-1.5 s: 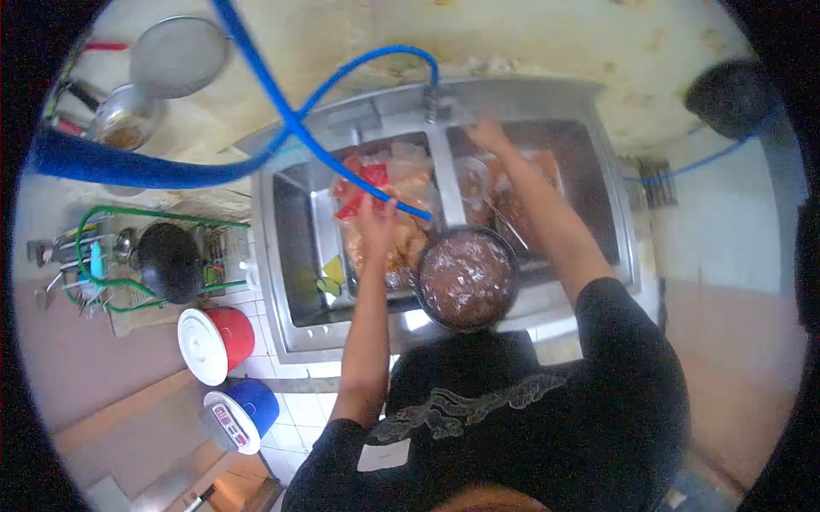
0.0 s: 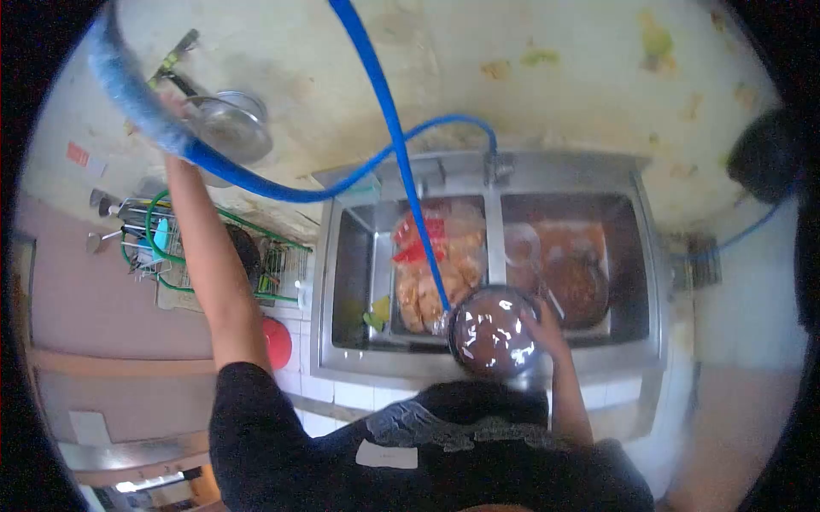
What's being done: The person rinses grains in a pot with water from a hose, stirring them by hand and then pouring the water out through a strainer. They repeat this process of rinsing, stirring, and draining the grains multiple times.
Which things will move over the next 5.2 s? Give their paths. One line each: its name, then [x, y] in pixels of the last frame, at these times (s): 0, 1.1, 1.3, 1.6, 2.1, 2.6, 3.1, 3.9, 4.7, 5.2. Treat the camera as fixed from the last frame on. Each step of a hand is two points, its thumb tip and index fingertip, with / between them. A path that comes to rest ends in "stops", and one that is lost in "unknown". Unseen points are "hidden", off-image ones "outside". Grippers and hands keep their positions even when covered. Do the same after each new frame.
large mesh strainer with red handle: [220, 125] [492, 319] [487, 320] [492, 321] [519, 288] [602, 241] [545, 252] [506, 270] [493, 330] [486, 325]
left hand: [168, 100]/[161, 101] [429, 308]/[438, 310] [417, 308]/[434, 306] [427, 314]/[437, 311] [445, 299]/[456, 296] [527, 274]/[537, 265] [492, 263]/[507, 256] [443, 335]/[452, 325] [456, 359]/[459, 365] [452, 332]/[454, 333]
right hand: [523, 314]/[534, 297] [534, 309]/[542, 307] [529, 304]/[539, 297] [532, 302]/[537, 295] [554, 318]/[564, 299] [626, 265]/[644, 251] [575, 323]/[590, 314] [566, 315]/[568, 308] [520, 299]/[532, 288] [519, 300]/[532, 304]

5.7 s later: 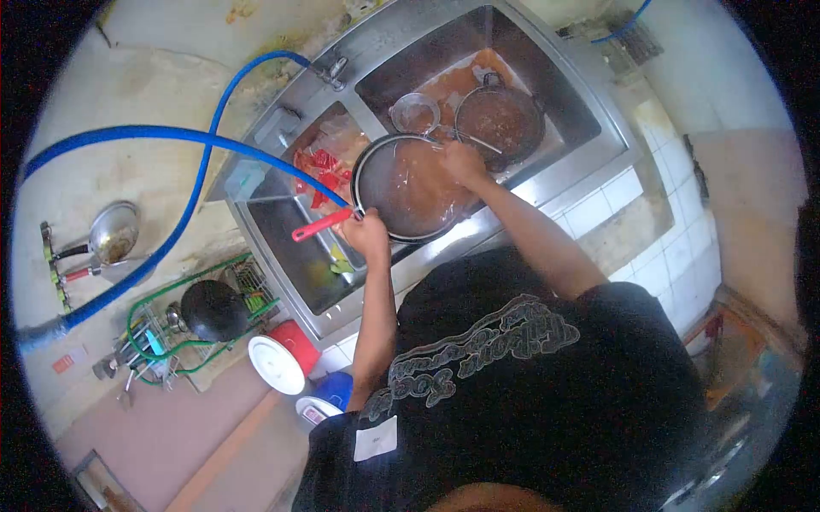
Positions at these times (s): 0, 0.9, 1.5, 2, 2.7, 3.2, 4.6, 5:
large mesh strainer with red handle: [405, 188] [343, 61] [367, 15] outside [411, 21] [433, 33] [394, 138] [411, 218]
metal pot of red grains: [405, 188] [328, 48] outside outside outside outside [399, 136] [413, 219]
left hand: [371, 212]/[364, 212] [349, 11]/outside outside outside outside [450, 3]/[448, 3] [363, 140]/[355, 120] [380, 244]/[368, 231]
right hand: [439, 155]/[447, 156] [365, 60]/[350, 60] [328, 17]/[335, 1] outside outside [408, 5]/[417, 7] [439, 112]/[436, 128] [434, 184]/[448, 185]

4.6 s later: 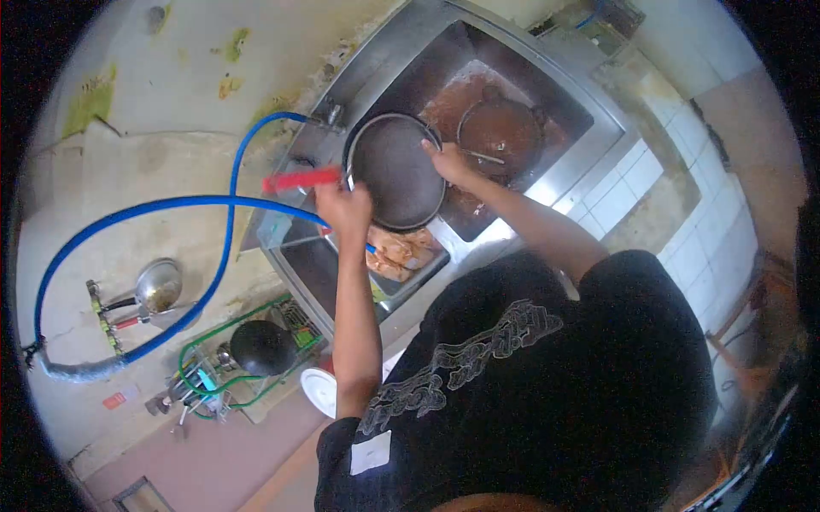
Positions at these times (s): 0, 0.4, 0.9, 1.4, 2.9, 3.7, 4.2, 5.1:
large mesh strainer with red handle: [395, 173] [429, 244] [432, 238] [346, 268] [161, 275] stops
metal pot of red grains: [393, 173] [426, 245] [424, 244] stops
blue water hose: [224, 200] [224, 200] [224, 200] [224, 200] [224, 200] [224, 200] [224, 200] [237, 314]
left hand: [355, 186]/[345, 171] [398, 272]/[387, 262] [363, 283]/[373, 272] [297, 348]/[304, 332] [174, 243]/[171, 246] [343, 141]/[341, 111] [303, 233]/[308, 217] [311, 296]/[298, 296]
right hand: [426, 142]/[429, 157] [434, 211]/[450, 208] [435, 203]/[440, 203] [434, 209]/[443, 202] [438, 210]/[434, 193] [443, 219]/[439, 208] [452, 216]/[441, 200] [450, 211]/[433, 185]

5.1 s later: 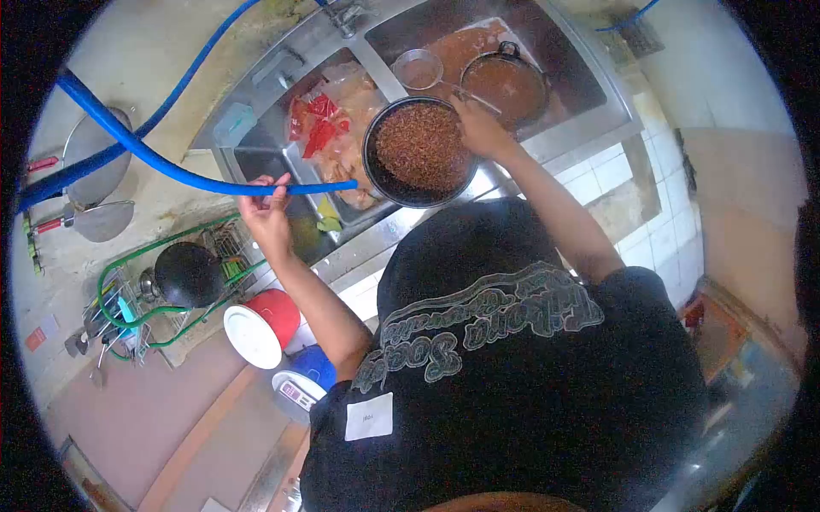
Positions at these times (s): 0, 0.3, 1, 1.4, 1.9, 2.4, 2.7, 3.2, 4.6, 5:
blue water hose: [186, 177] [199, 172] [221, 142] [232, 132] [245, 131] [224, 172] [219, 176] [213, 179] [226, 155] [223, 162]
left hand: [282, 184]/[265, 181] [295, 162]/[277, 163] [335, 121]/[315, 124] [349, 122]/[327, 121] [353, 133]/[334, 129] [318, 169]/[298, 166] [308, 171]/[288, 171] [304, 172]/[284, 172] [331, 151]/[308, 147] [314, 163]/[292, 159]
right hand: [463, 128]/[453, 96] [467, 132]/[461, 100] [470, 138]/[466, 107] [469, 134]/[463, 108] [469, 131]/[466, 106] [428, 181]/[409, 157] [409, 159]/[400, 129] [399, 178]/[383, 163] [444, 166]/[438, 141] [440, 162]/[438, 160]

